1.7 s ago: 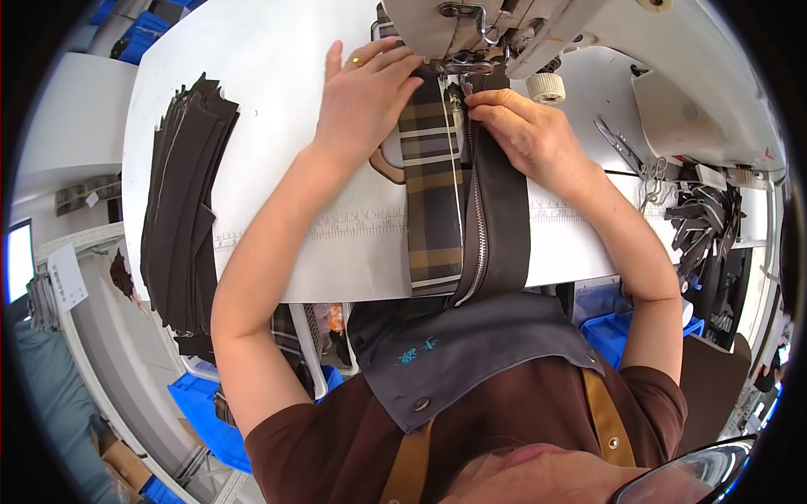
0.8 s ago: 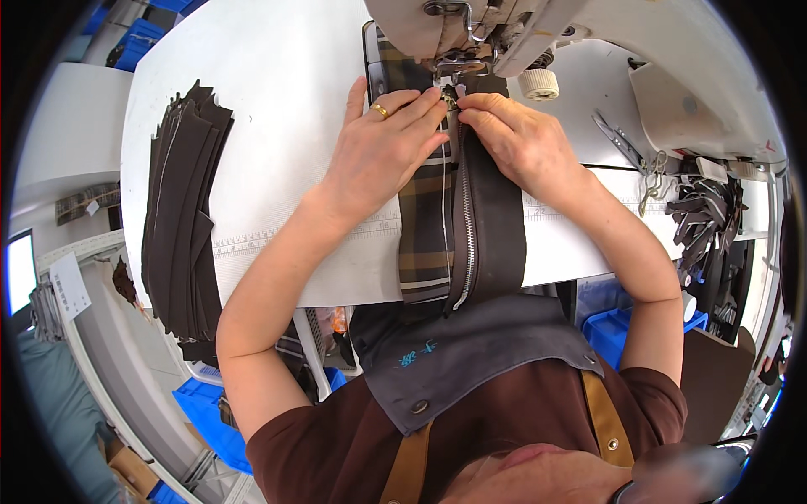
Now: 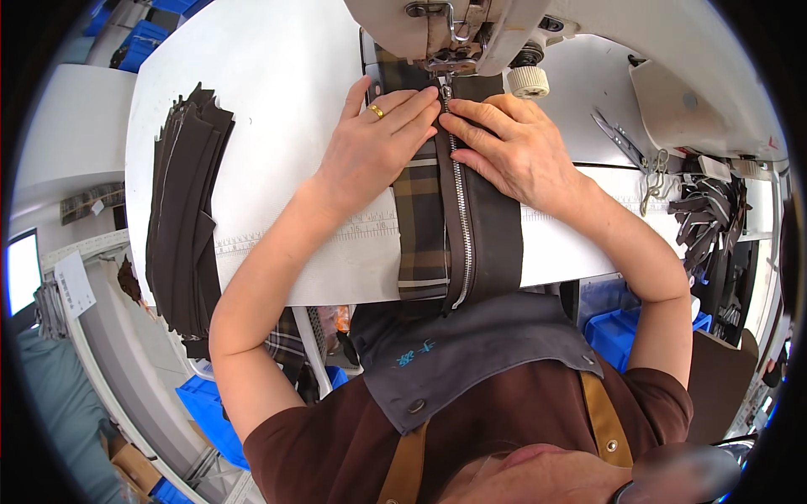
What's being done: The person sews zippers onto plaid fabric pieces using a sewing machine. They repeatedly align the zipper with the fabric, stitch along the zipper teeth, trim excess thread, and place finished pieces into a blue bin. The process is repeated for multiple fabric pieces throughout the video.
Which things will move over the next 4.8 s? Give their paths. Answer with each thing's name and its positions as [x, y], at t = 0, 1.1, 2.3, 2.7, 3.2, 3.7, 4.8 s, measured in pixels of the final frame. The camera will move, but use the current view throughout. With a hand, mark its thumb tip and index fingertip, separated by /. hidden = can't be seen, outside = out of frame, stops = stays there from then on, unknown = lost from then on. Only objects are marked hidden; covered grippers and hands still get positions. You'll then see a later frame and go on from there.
brown plaid fabric panel: [424, 212] [434, 267] stops
metal zipper with dark fabric strip: [467, 202] [482, 183] [469, 203] [465, 198] [462, 204] [463, 199] [465, 197]
dark brown lining strip: hidden [194, 223] [400, 222] [409, 206] [399, 205] [408, 206] [412, 201]
left hand: [425, 130]/[432, 107] [184, 177]/[180, 173] [387, 168]/[421, 126] [408, 132]/[433, 106] [406, 126]/[428, 105] [414, 153]/[442, 114] [416, 145]/[444, 103]
right hand: [458, 155]/[448, 117] [477, 142]/[460, 108] [462, 150]/[453, 117] [461, 154]/[455, 121] [459, 157]/[451, 123] [467, 149]/[462, 124] unknown

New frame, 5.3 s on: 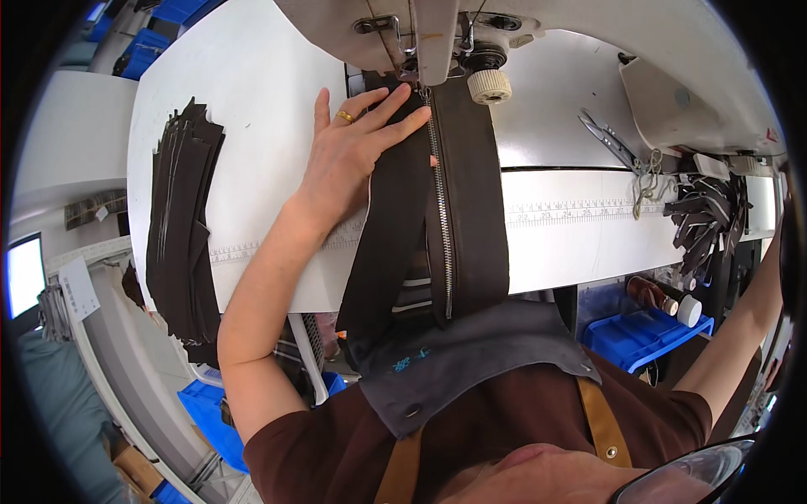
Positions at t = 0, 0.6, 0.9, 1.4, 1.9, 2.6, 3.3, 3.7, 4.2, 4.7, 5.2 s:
metal zipper with dark fabric strip: [444, 204] [444, 204] [444, 204] [444, 204] [452, 212] [454, 206] [454, 206] [455, 204] [460, 203] [456, 198] [453, 203]
left hand: [398, 152]/[427, 110] [416, 159]/[425, 112] [417, 156]/[432, 110] [412, 153]/[435, 110] [400, 147]/[434, 109] [395, 146]/[417, 110] [389, 149]/[423, 130] [389, 144]/[418, 129] [388, 139]/[419, 119] [383, 129]/[419, 111] [392, 159]/[384, 92]

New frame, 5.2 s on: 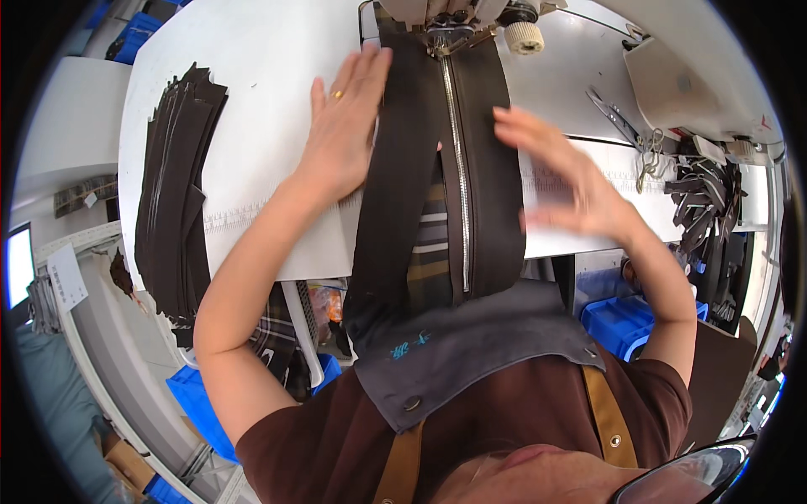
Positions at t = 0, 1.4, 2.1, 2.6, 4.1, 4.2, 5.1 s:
brown plaid fabric panel: [429, 239] hidden hidden hidden [446, 281] [446, 278] [457, 197]
metal zipper with dark fabric strip: [464, 166] [460, 165] [462, 167] [460, 166] [459, 145] [459, 141] [450, 77]
dark brown lining strip: [401, 174] [427, 162] [426, 167] [426, 172] [424, 156] [424, 154] [406, 60]
left hand: [400, 125]/[396, 58] [416, 220]/[443, 195] [415, 234]/[445, 217] [427, 114]/[434, 86] [439, 126]/[441, 82] [439, 126]/[442, 81] [434, 118]/[440, 80]
right hand: [518, 216]/[498, 129] [480, 269]/[458, 240] [483, 276]/[458, 242] [480, 277]/[454, 245] [480, 257]/[460, 220] [479, 256]/[460, 219] [477, 158]/[452, 131]

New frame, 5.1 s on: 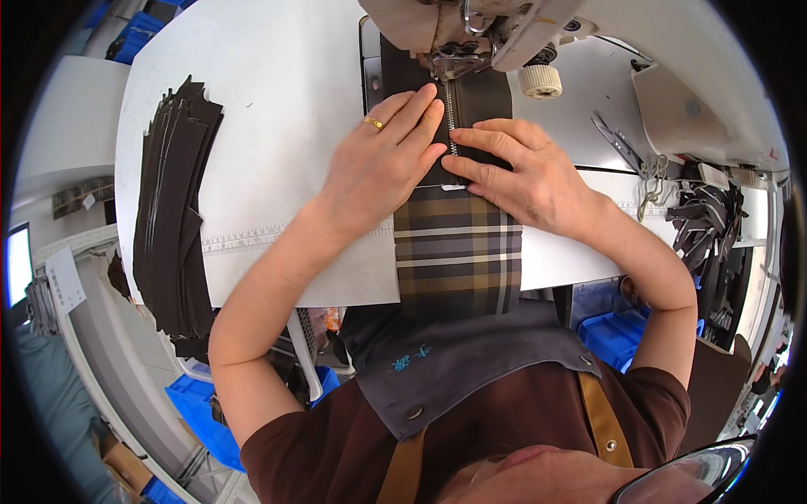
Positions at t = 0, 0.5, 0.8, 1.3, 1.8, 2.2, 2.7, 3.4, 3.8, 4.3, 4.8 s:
brown plaid fabric panel: [456, 227] [455, 201] [454, 177] [452, 166] [446, 169] [406, 138] [431, 145] [447, 166] [444, 157] [443, 153] [444, 148]
metal zipper with dark fabric strip: [451, 101] [449, 90] [445, 81] [444, 84] [445, 83] [445, 83] [446, 83] hidden hidden hidden hidden
dark brown lining strip: [406, 83] [406, 80] [402, 61] [398, 58] [398, 80] [386, 80] [405, 96] [398, 60] [396, 55] stops
left hand: [434, 144]/[441, 105] [422, 148]/[435, 121] [417, 114]/[436, 96] [421, 106]/[429, 91] [426, 85]/[423, 81] [413, 81]/[418, 76] [421, 93]/[427, 88] [411, 106]/[430, 96] [406, 96]/[425, 86] [407, 95]/[425, 87] [406, 89]/[426, 82]
right hand: [477, 186]/[452, 160] [483, 153]/[453, 127] [482, 122]/[452, 101] [476, 80]/[478, 100] [465, 154]/[463, 121] [425, 145]/[417, 127] [451, 191]/[449, 176] [488, 123]/[447, 99] [482, 115]/[449, 90] [482, 108]/[449, 88] [479, 102]/[447, 85]

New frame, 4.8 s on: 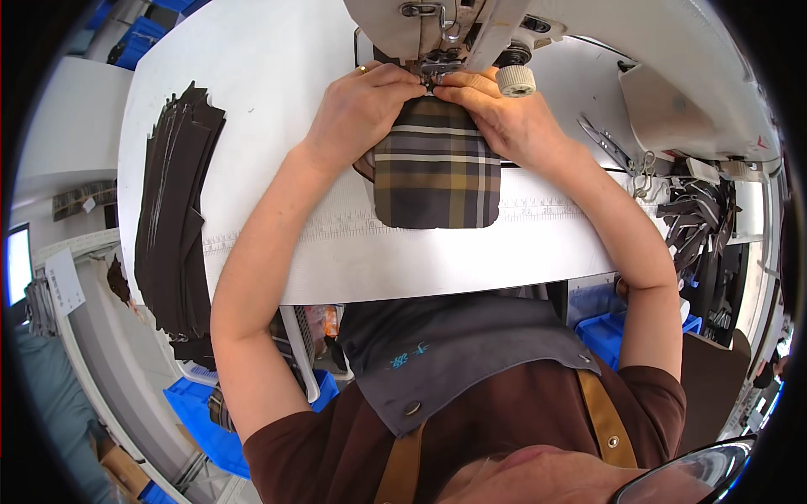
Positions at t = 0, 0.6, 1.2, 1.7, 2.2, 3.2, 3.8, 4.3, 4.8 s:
brown plaid fabric panel: [436, 151] [436, 150] [396, 100] [366, 221] [363, 200] [384, 199] [199, 318] [222, 413] [222, 413]
metal zipper with dark fabric strip: hidden hidden [333, 77] [331, 199] [341, 205] [362, 182] [187, 315] hidden hidden
dark brown lining strip: [391, 58] [387, 55] [306, 96] [308, 220] [316, 225] hidden hidden hidden hidden
metal thread snips: [605, 144] [605, 144] [608, 140] [455, 216] [489, 125] [598, 107] stops
brown plaid fabric panel with open slot: hidden hidden hidden hidden hidden hidden hidden [262, 367] [263, 346]
left hand: [399, 94]/[418, 88] [393, 91]/[404, 79] [402, 124]/[401, 117] [382, 297]/[382, 292] [403, 319]/[387, 292] [327, 155]/[324, 132] [185, 345]/[169, 311] [216, 390]/[199, 377] [255, 325]/[253, 321]
right hand: [469, 107]/[439, 90] [472, 108]/[446, 88] [618, 151]/[619, 130] [464, 225]/[464, 205] [485, 140]/[490, 124] [460, 360]/[449, 344] [603, 87]/[592, 69] stops

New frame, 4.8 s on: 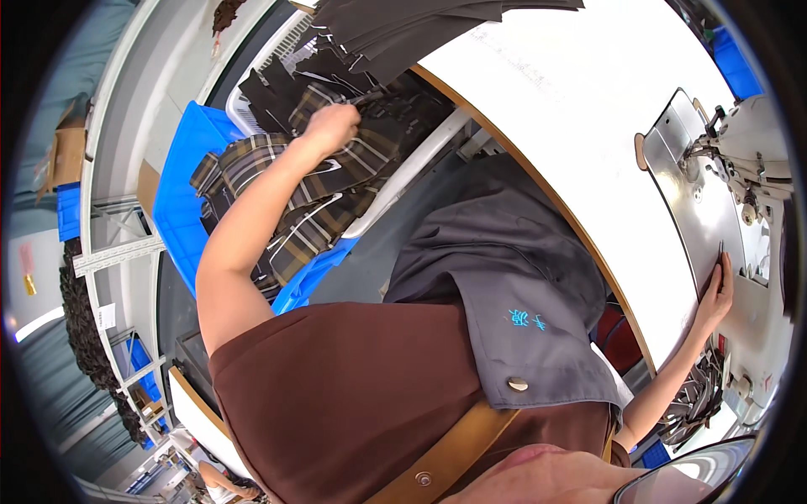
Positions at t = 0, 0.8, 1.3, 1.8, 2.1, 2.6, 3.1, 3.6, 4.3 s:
brown plaid fabric panel with open slot: [340, 151] [667, 167] [616, 171] [611, 173] [619, 184] [618, 191] [628, 205] [629, 206] [627, 213]
right hand: [721, 266]/[726, 254] [677, 184]/[665, 168] [631, 240]/[652, 201] [645, 206]/[650, 187] [670, 189]/[675, 171] [669, 182]/[675, 158] [690, 213]/[696, 207] [703, 208]/[707, 207] [702, 203]/[701, 204]

